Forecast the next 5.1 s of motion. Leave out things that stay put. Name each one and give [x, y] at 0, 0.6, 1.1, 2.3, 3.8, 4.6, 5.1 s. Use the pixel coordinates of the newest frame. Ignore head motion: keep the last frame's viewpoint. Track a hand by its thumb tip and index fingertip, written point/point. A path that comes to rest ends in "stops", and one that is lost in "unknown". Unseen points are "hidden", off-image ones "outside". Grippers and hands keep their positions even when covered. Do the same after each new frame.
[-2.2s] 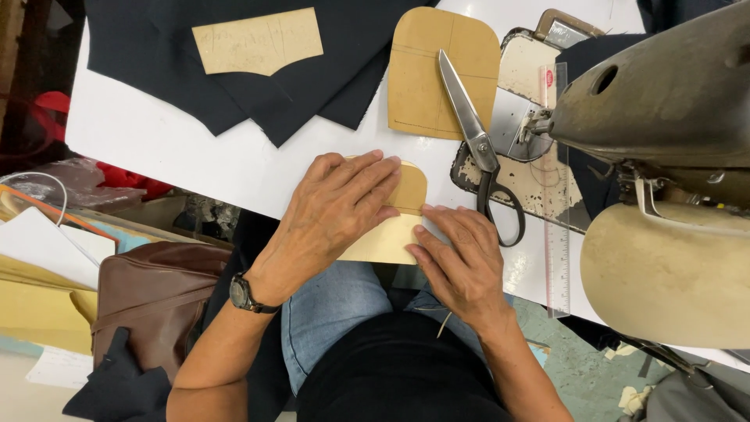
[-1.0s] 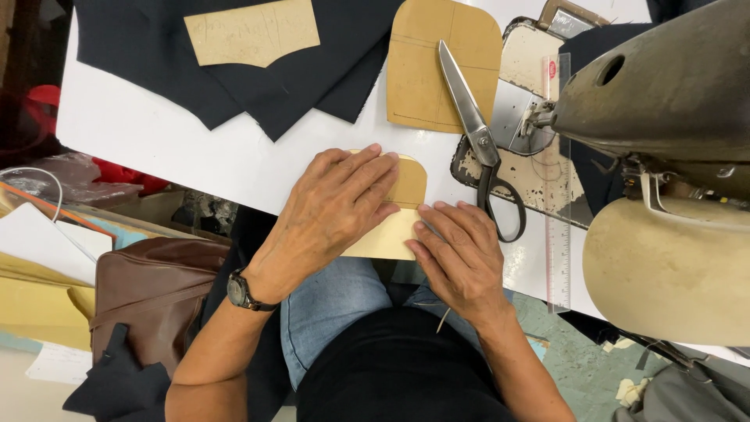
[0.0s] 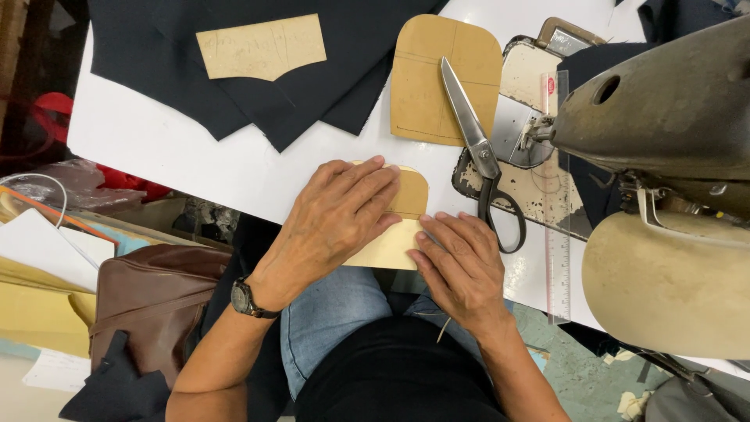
small tan and white flap template: [376, 191] [375, 192] [370, 195] [381, 212] [387, 217] [362, 196] [380, 233]
cream rounded pocket pattern card: [379, 218] [378, 219] [375, 219] [385, 248] [391, 244] stops
left hand: [400, 213]/[400, 184] [400, 213]/[407, 192] [388, 213]/[412, 198] [406, 234]/[420, 222] [409, 242]/[422, 228] [320, 208]/[307, 167] [397, 261]/[401, 214]
right hand: [409, 246]/[415, 237] [407, 246]/[413, 237] [408, 250]/[416, 241] [419, 274]/[431, 250] [414, 264]/[432, 247] [416, 264]/[432, 250] [416, 262]/[430, 245]

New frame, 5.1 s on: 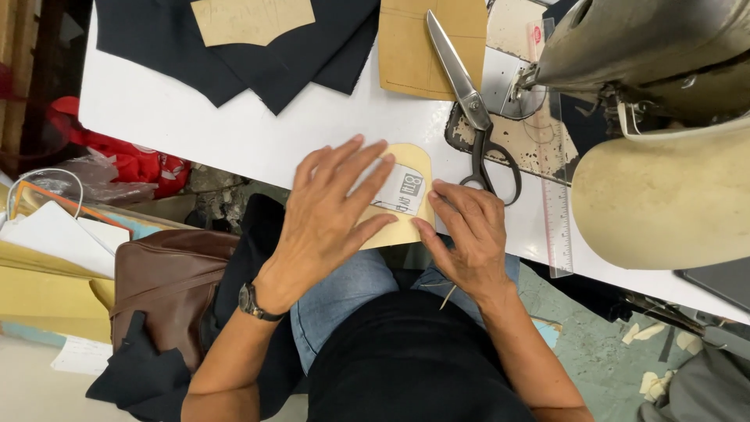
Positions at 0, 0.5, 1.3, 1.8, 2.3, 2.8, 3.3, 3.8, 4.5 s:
small tan and white flap template: [377, 184] [381, 176] [383, 173] [384, 171] stops
left hand: [396, 213]/[396, 161] [401, 197]/[400, 156] [398, 192]/[401, 153] [399, 193]/[406, 148] stops

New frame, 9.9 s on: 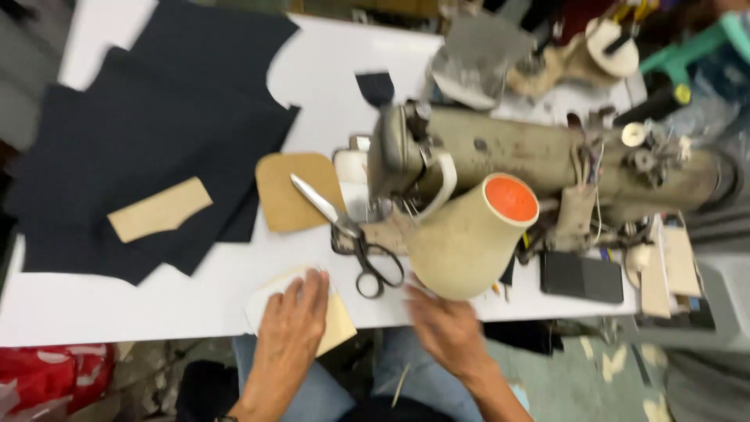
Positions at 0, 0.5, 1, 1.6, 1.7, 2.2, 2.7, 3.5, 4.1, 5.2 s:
orange pencil with red eraser: [496, 288] [498, 276] [500, 265] [510, 270] [505, 280] [391, 275] [357, 227] [356, 226] [359, 235] [361, 235]
right hand: [411, 309]/[408, 292] [495, 265]/[496, 254] [506, 275]/[510, 246] [519, 281]/[517, 262] [510, 291]/[507, 270] [362, 292]/[361, 283] [330, 247]/[333, 241] [330, 249]/[333, 245] stops

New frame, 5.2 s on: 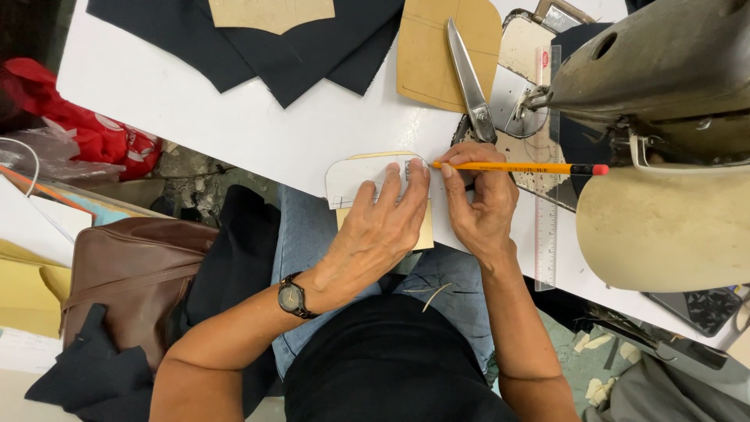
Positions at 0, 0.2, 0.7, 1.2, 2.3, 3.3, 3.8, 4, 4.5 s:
small tan and white flap template: [375, 181] [374, 181] [374, 181] [374, 181] [367, 103] [337, 114] stops
cream rounded pocket pattern card: [384, 202] [384, 202] [384, 202] [384, 202] [384, 202] [386, 214] [382, 218] [373, 218] [374, 222]
orange pencil with red eraser: [519, 166] [519, 167] [520, 165] [526, 147] [595, 276] stops
black-handled tailor's scissors: [483, 121] [483, 121] [483, 121] [483, 121] [483, 121] [483, 121] [485, 122] [487, 137] [471, 232]
left hand: [403, 206]/[425, 175] [403, 207]/[425, 176] [405, 208]/[425, 176] [410, 198]/[424, 165] [390, 88]/[408, 89] [392, 230]/[398, 212] [384, 237]/[383, 210] [375, 231]/[374, 201] [385, 235]/[385, 209]
right hand: [448, 163]/[457, 162] [447, 167]/[456, 166] [446, 169]/[455, 166] [453, 175]/[459, 172] [401, 265]/[408, 243] [491, 213]/[504, 199] [495, 194]/[503, 170] [496, 206]/[499, 190] [461, 290]/[462, 292]

